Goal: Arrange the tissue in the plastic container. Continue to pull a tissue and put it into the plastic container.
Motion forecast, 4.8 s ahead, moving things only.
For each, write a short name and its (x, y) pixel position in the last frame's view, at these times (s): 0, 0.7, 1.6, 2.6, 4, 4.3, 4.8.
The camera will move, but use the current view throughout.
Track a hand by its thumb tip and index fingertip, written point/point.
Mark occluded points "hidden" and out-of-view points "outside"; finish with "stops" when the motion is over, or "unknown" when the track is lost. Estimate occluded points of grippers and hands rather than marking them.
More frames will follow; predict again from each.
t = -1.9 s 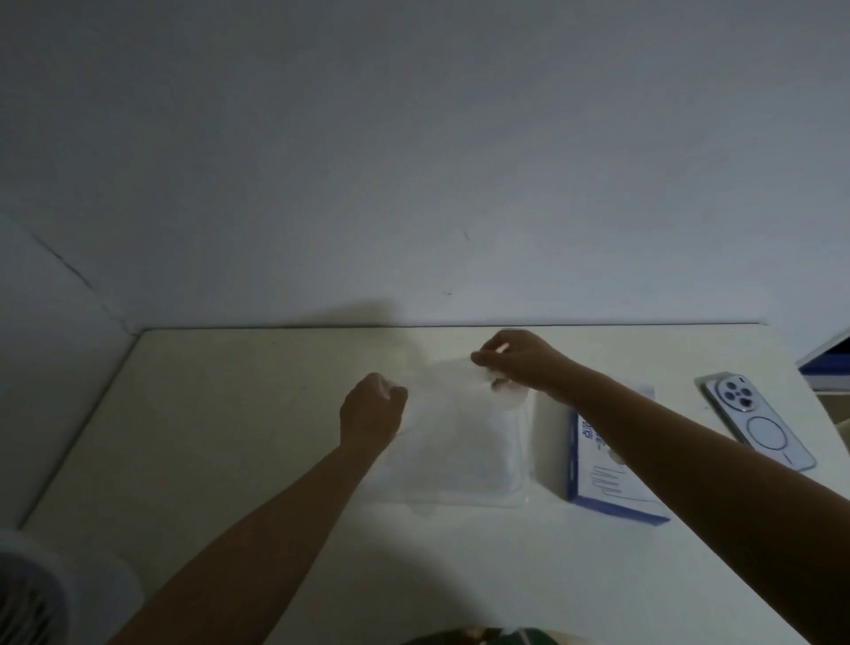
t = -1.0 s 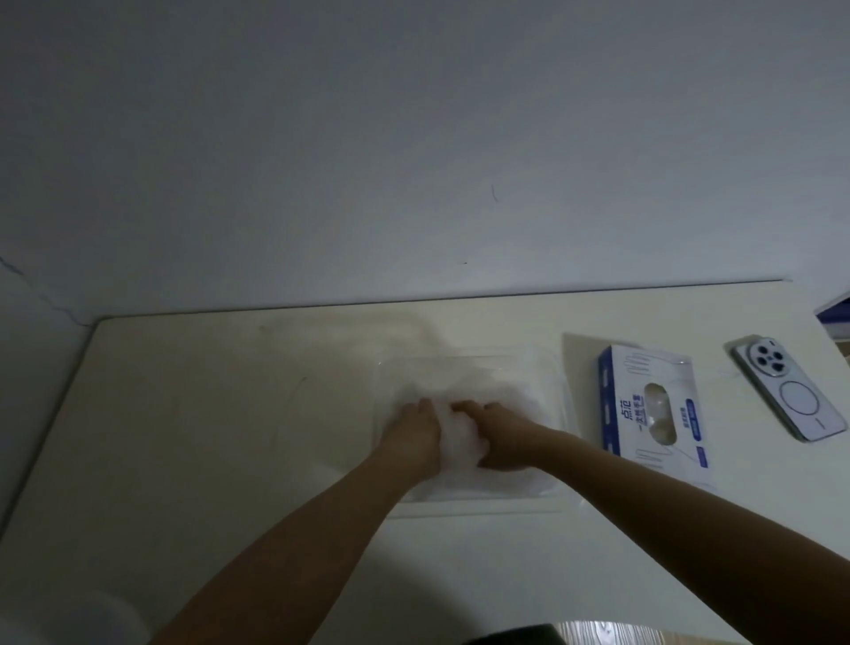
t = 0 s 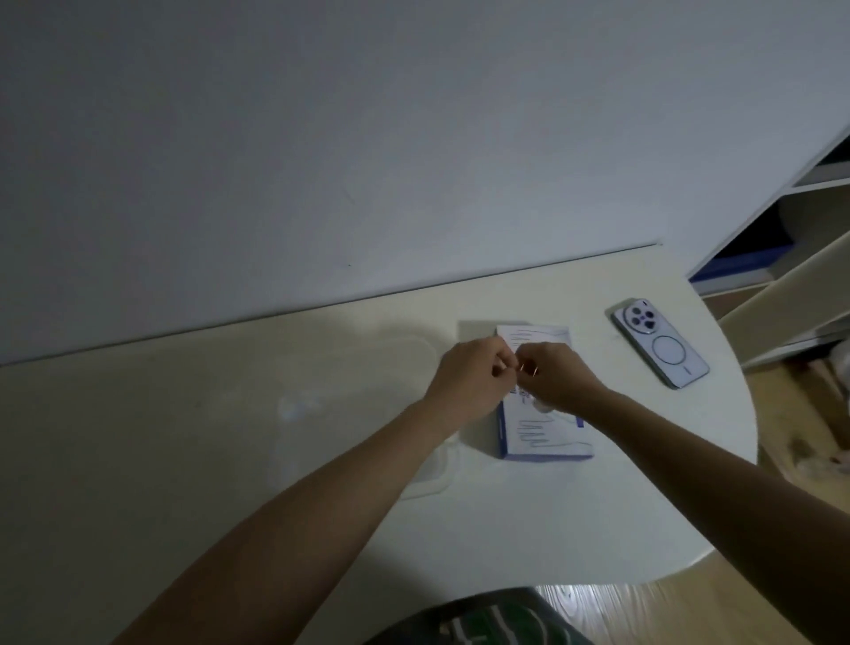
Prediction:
clear disposable plastic glove: hidden (550, 362) (383, 387) (349, 435) stops
clear disposable plastic glove: hidden hidden hidden hidden hidden (537, 397) (537, 356)
left hand: (508, 367)/(513, 364) (544, 405)/(517, 373) (348, 373)/(355, 380) (297, 422)/(301, 395) (539, 387)/(531, 375) (537, 417)/(523, 388) (544, 378)/(505, 325)
right hand: (516, 372)/(513, 375) (556, 328)/(559, 341) (412, 376)/(405, 358) (372, 452)/(345, 413) (532, 384)/(529, 373) (538, 390)/(540, 385) (538, 331)/(556, 358)

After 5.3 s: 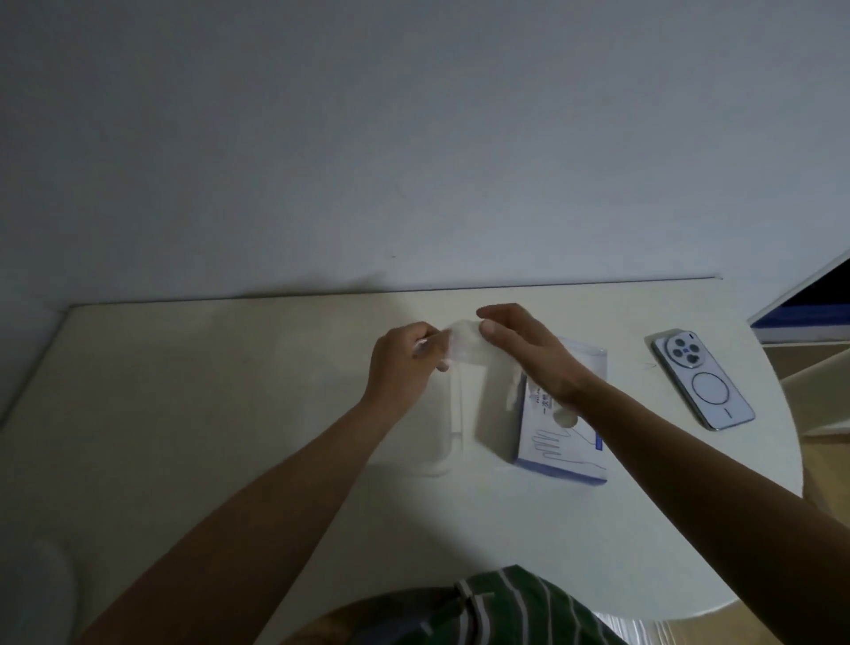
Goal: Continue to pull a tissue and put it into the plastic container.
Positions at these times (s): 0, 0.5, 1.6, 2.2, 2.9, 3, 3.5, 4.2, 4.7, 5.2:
clear disposable plastic glove: (470, 346) (369, 376) (351, 402) (367, 412) stops
clear disposable plastic glove: hidden hidden hidden hidden hidden hidden hidden (567, 389) (572, 373) (543, 360)
left hand: (449, 328)/(443, 352) (350, 389)/(351, 373) (319, 357)/(326, 349) (353, 442)/(350, 383) (367, 423)/(350, 380) (359, 389)/(348, 378) (539, 382)/(539, 364) (553, 431)/(546, 381) (553, 437)/(544, 377) (555, 382)/(530, 349)
right hand: (478, 326)/(474, 321) (410, 330)/(404, 351) (364, 442)/(366, 438) (405, 400)/(392, 377) (399, 427)/(399, 373) (394, 406)/(389, 382) (555, 389)/(552, 387) (566, 358)/(569, 358) (579, 345)/(578, 358) (537, 308)/(519, 334)

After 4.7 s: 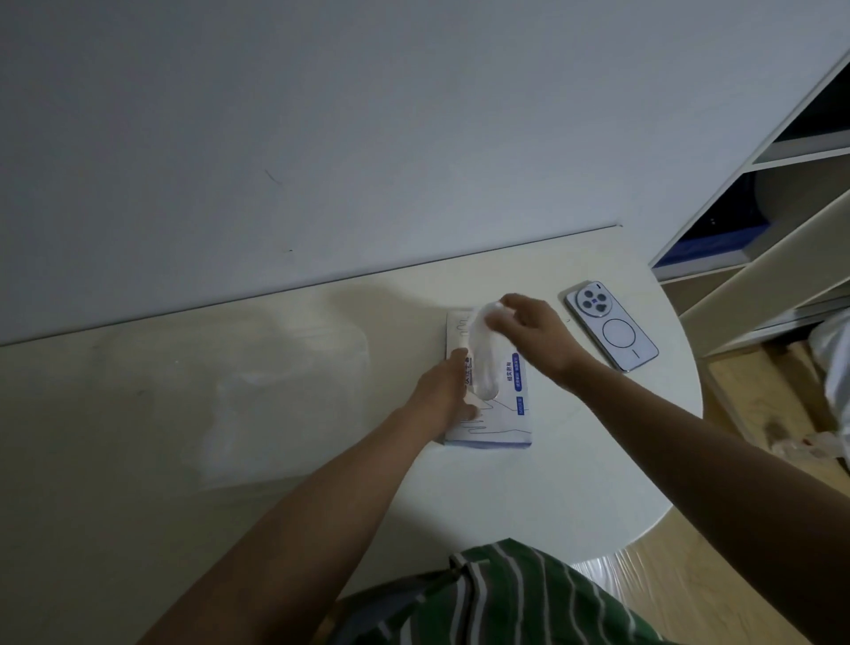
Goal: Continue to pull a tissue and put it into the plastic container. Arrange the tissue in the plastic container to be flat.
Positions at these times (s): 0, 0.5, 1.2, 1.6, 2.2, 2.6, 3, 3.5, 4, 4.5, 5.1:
clear disposable plastic glove: (483, 346) (444, 342) (297, 366) (263, 397) (243, 417) (258, 412) (236, 428) (257, 431) (272, 428) stops
left hand: (479, 410)/(464, 352) (465, 358)/(440, 328) (306, 357)/(312, 351) (249, 365)/(255, 366) (244, 412)/(250, 384) (257, 388)/(256, 387) (217, 390)/(223, 392) (236, 406)/(257, 389) (276, 458)/(269, 390) (285, 465)/(272, 385) (273, 429)/(266, 402)
right hand: (485, 316)/(487, 330) (432, 288)/(420, 317) (332, 332)/(342, 323) (296, 358)/(320, 373) (286, 362)/(297, 371) (274, 329)/(271, 321) (257, 376)/(236, 372) (297, 426)/(270, 394) (277, 394)/(277, 400) (328, 456)/(299, 388) (304, 434)/(299, 394)

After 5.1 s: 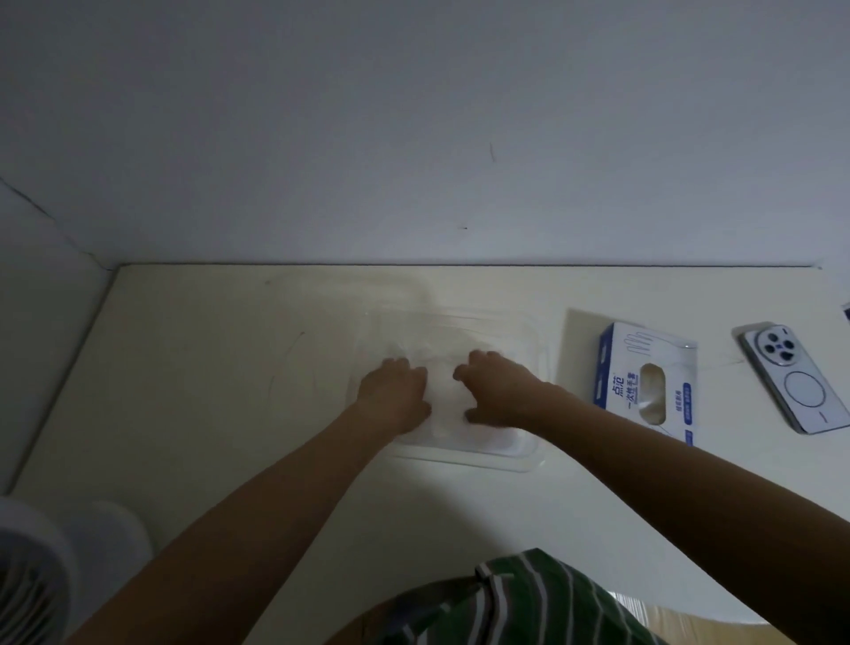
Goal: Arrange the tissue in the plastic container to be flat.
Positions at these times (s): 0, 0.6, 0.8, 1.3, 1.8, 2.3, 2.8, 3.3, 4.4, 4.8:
clear disposable plastic glove: hidden hidden hidden (673, 394) (693, 368) (604, 332) (497, 367) (483, 352) (440, 389) (445, 397)
left hand: (428, 398)/(420, 371) (663, 402)/(651, 381) (645, 425)/(632, 386) (636, 427)/(625, 386) (698, 415)/(641, 344) (560, 346)/(569, 373) (473, 317)/(494, 361) (444, 388)/(445, 370) (402, 339)/(395, 347) (423, 413)/(420, 370)
right hand: (460, 412)/(455, 371) (662, 400)/(650, 384) (645, 397)/(653, 383) (676, 366)/(681, 371) (724, 312)/(712, 339) (633, 305)/(633, 278) (499, 358)/(514, 360) (510, 316)/(510, 330) (457, 395)/(440, 364) (448, 417)/(432, 358)

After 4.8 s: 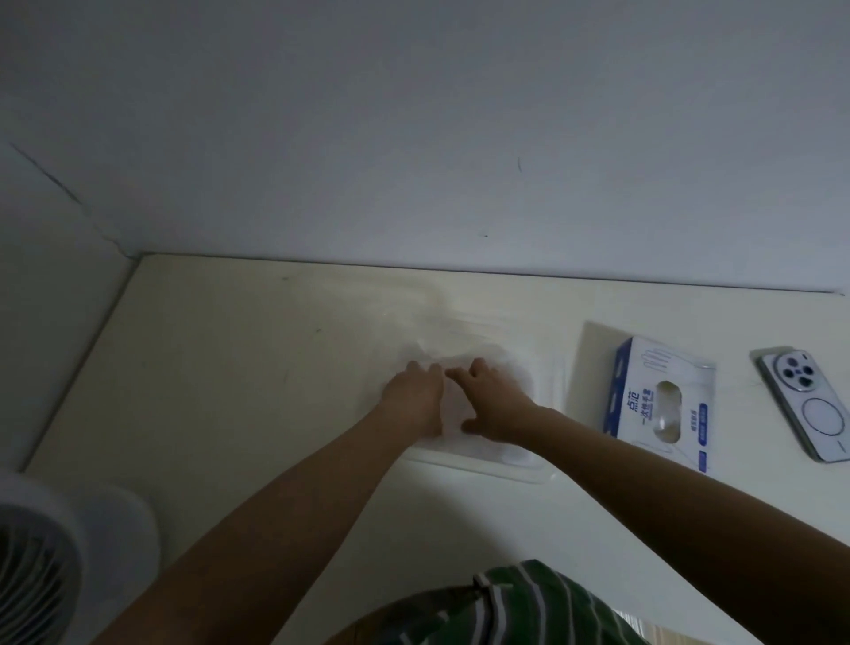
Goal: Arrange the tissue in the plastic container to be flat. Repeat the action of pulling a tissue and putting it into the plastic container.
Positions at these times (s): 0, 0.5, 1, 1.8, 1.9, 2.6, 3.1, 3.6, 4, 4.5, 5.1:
clear disposable plastic glove: hidden hidden hidden hidden (702, 414) (733, 409) (597, 397) (460, 393) (457, 397) (456, 399) (514, 408)
left hand: (435, 417)/(434, 374) (438, 433)/(428, 356) (438, 364)/(431, 353) (646, 442)/(645, 382) (647, 444)/(645, 377) (650, 376)/(613, 295) (503, 328)/(493, 342) (412, 357)/(414, 352) (437, 400)/(435, 365) (440, 424)/(425, 354) (519, 343)/(513, 346)
right hand: (460, 423)/(447, 363) (480, 438)/(468, 363) (476, 392)/(472, 359) (658, 419)/(663, 409) (662, 399)/(666, 401) (682, 349)/(661, 382) (584, 337)/(583, 349) (478, 401)/(462, 368) (449, 424)/(442, 370) (483, 423)/(476, 361) (564, 334)/(555, 333)

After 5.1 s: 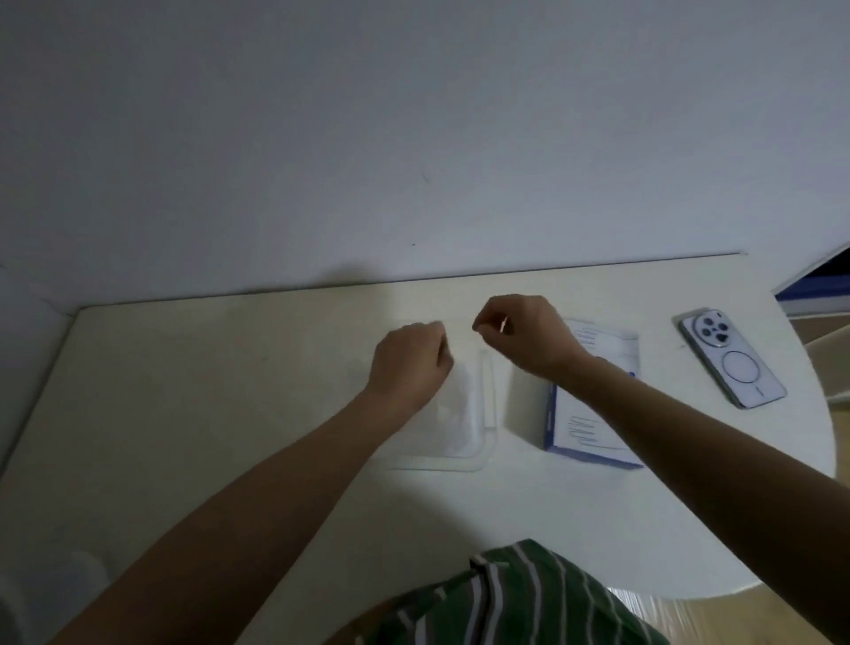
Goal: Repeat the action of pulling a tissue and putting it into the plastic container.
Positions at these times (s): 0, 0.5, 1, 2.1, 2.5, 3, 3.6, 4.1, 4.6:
clear disposable plastic glove: hidden hidden (614, 356) (576, 373) (553, 363) (496, 362) (380, 401) (400, 397) (405, 401)
left hand: (443, 341)/(440, 345) (589, 420)/(580, 374) (595, 421)/(583, 369) (545, 331)/(549, 333) (489, 313)/(502, 326) (429, 323)/(434, 336) (324, 359)/(321, 359) (377, 399)/(391, 377) (405, 436)/(383, 363)
right hand: (482, 326)/(475, 327) (594, 389)/(600, 376) (633, 316)/(632, 327) (614, 366)/(611, 378) (587, 384)/(590, 382) (598, 323)/(582, 319) (396, 421)/(404, 416) (399, 434)/(412, 436) (433, 406)/(421, 386)

